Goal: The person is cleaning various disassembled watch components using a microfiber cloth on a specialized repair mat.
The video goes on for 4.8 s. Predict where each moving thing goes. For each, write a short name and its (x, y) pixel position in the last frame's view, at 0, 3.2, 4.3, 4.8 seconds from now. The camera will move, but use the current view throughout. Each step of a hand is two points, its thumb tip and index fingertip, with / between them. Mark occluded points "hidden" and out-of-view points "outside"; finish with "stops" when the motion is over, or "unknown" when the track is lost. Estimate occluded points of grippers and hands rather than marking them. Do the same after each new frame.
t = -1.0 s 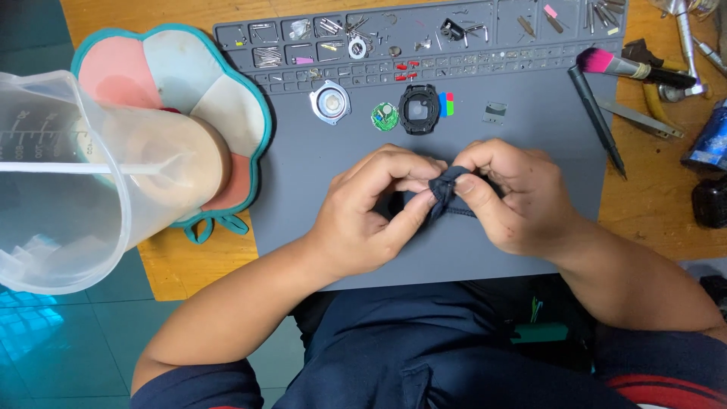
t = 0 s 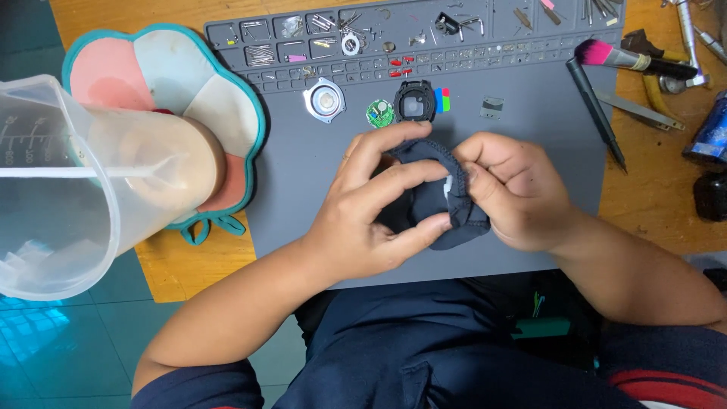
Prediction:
dark navy microfiber cloth: (437, 195) (630, 120) (580, 114) (576, 115)
small white plastic display frame: (449, 186) (423, 187) stops
red, green and blue striped film: (442, 100) hidden (454, 110) (466, 137)
left hand: (447, 213)/(442, 173) (428, 107)/(434, 95) (435, 111)/(447, 94) (420, 111)/(447, 92)
right hand: (461, 166)/(453, 182) (712, 104)/outside (633, 105)/(621, 92) (629, 101)/(615, 96)

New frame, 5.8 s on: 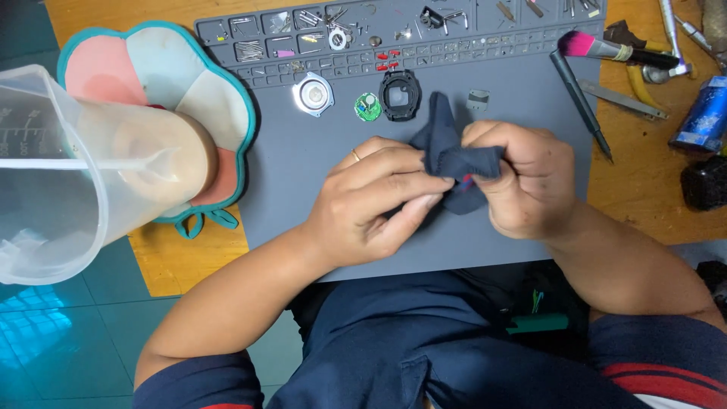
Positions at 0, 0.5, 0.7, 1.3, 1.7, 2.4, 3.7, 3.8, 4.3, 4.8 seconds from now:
dark navy microfiber cloth: (454, 157) (469, 169) (454, 182) (427, 194) (424, 201) (434, 200) (421, 193) (421, 197) (431, 194) (441, 198)
red, green and blue striped film: (466, 178) (492, 161) (473, 175) hidden hidden (436, 187) (437, 182) (427, 182) (441, 177) (446, 177)
left hand: (432, 191)/(446, 185) (370, 142)/(428, 123) (415, 188)/(433, 182) (411, 177)/(406, 190) (412, 178)/(408, 202) (421, 188)/(406, 205) (407, 184)/(397, 196) (410, 181)/(401, 196) (418, 186)/(398, 199) (418, 195)/(403, 204)
right hand: (483, 169)/(467, 171) (498, 151)/(515, 147) (475, 165)/(499, 165) (479, 165)/(446, 178) (450, 177)/(443, 178) (447, 169)/(443, 182) (435, 191)/(446, 185) (431, 188)/(438, 185) (437, 181)/(439, 184) (451, 171)/(448, 187)

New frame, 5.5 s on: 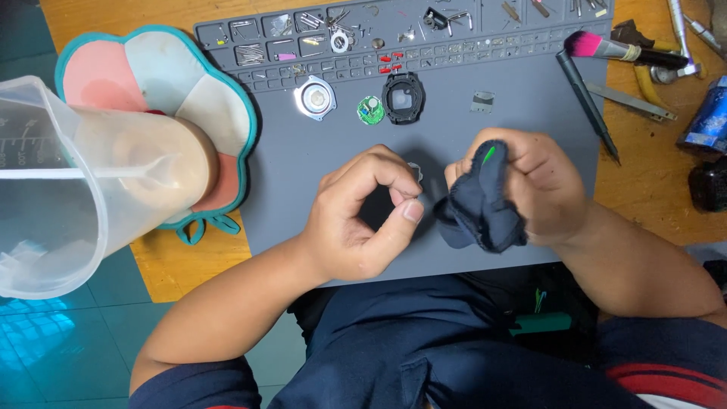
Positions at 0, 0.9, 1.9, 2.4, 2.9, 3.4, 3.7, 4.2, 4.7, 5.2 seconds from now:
dark navy microfiber cloth: (482, 204) (474, 196) (444, 210) (437, 217) (431, 210) (440, 202) (532, 214) (534, 133) stops
red, green and blue striped film: (488, 155) hidden (464, 189) (448, 194) (441, 189) (438, 185) (427, 172) (418, 160) (423, 160) (424, 163)
left hand: (414, 197)/(414, 196) (417, 193)/(418, 198) (436, 218)/(435, 188) (453, 214)/(443, 189) (443, 207)/(439, 181) (437, 194)/(435, 176) (425, 186)/(422, 167) (416, 169)/(417, 150) (410, 162)/(422, 137) (396, 194)/(397, 140)
right hand: (469, 167)/(478, 201) (471, 152)/(477, 193) (477, 161)/(474, 175) (466, 173)/(465, 187) (459, 163)/(476, 189) (461, 165)/(471, 190) (548, 150)/(542, 110) (463, 156)/(475, 104) (428, 173)/(443, 149) (436, 163)/(441, 156)

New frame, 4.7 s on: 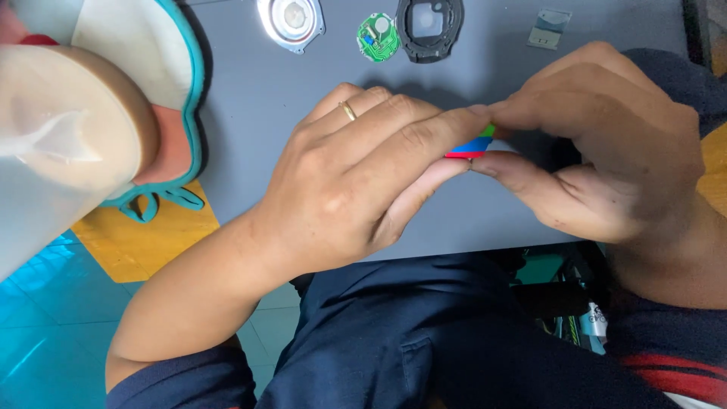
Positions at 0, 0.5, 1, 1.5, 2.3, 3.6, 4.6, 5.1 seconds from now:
red, green and blue striped film: (473, 142) (459, 128) (432, 135) (432, 135) (433, 137) (434, 134) (429, 131) (453, 125)
left hand: (460, 159)/(484, 112) (416, 174)/(425, 97) (425, 134)/(412, 107) (417, 124)/(414, 110) (423, 125)/(416, 112) (439, 132)/(414, 118) (429, 141)/(413, 111) (464, 136)/(453, 114)
right hand: (471, 156)/(498, 117) (476, 129)/(486, 121) (437, 139)/(454, 129) (436, 139)/(453, 127) (432, 141)/(452, 131) (440, 146)/(450, 125) (433, 139)/(454, 115) (450, 138)/(474, 108)

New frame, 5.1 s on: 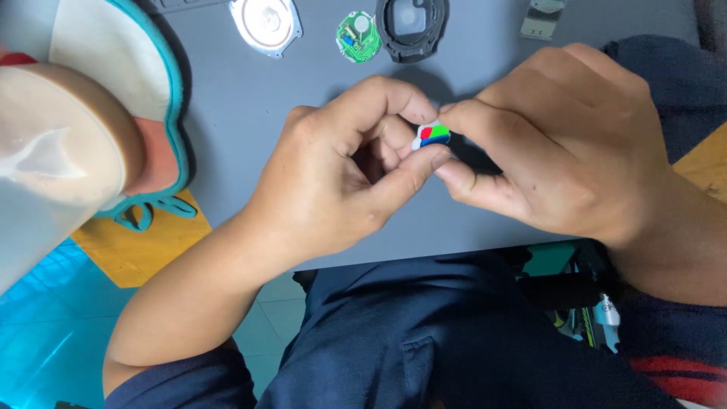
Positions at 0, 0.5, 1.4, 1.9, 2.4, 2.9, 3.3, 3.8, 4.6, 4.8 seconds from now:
small white plastic display frame: (429, 136) (446, 149) (437, 156) (439, 170) (436, 168) (439, 164) (439, 165) (436, 142) (437, 133) (437, 133)
red, green and blue striped film: (433, 136) (448, 152) (438, 160) (439, 172) (434, 167) (436, 163) (437, 163) (436, 142) (438, 134) (438, 134)
small gray LCD glass panel: (542, 19) (542, 19) (542, 19) (542, 19) (542, 19) (542, 19) (542, 19) (542, 19) (547, 17) (522, 36)
left hand: (442, 150)/(428, 128) (451, 163)/(445, 134) (444, 167)/(427, 175) (439, 181)/(399, 188) (440, 174)/(405, 185) (442, 173)/(416, 178) (441, 173)/(414, 174) (450, 176)/(434, 126) (422, 134)/(382, 153) (428, 154)/(406, 149)
right hand: (433, 148)/(457, 116) (447, 176)/(450, 133) (443, 178)/(443, 134) (438, 175)/(428, 152) (438, 169)/(430, 148) (437, 173)/(434, 141) (437, 171)/(431, 142) (430, 161)/(426, 123) (567, 46)/outside (544, 52)/(547, 22)

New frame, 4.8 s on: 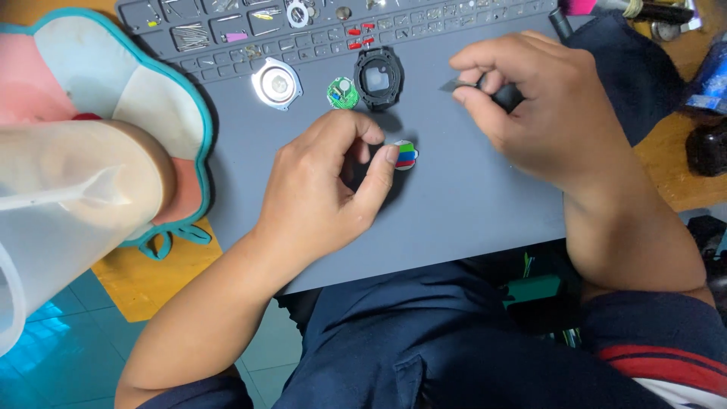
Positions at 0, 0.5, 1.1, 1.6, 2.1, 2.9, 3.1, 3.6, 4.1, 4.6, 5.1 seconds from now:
dark navy microfiber cloth: (627, 70) (627, 70) (603, 97) (445, 139) (434, 149) (404, 156) (415, 158) (410, 157) (427, 139) (434, 139) (390, 147)
small gray LCD glass panel: (453, 84) (417, 169) (391, 157) (400, 176) (410, 186) (399, 185) (400, 175) (390, 171) (392, 160) (390, 163) hidden
left hand: (390, 153)/(375, 150) (414, 191)/(402, 191) (378, 179)/(373, 187) (384, 202)/(381, 205) (396, 203)/(379, 217) (404, 200)/(393, 197) (392, 182)/(381, 187) (388, 179)/(380, 178) (381, 171)/(376, 168) (379, 171)/(377, 175) (386, 180)/(385, 175)
right hand: (464, 90)/(459, 71) (428, 175)/(444, 139) (567, 142)/(577, 149) (477, 175)/(490, 173) (455, 136)/(446, 140) (424, 177)/(428, 188) (429, 172)/(413, 170) (424, 172)/(418, 168) (431, 140)/(440, 147) (426, 146)/(450, 144) (418, 182)/(419, 151)

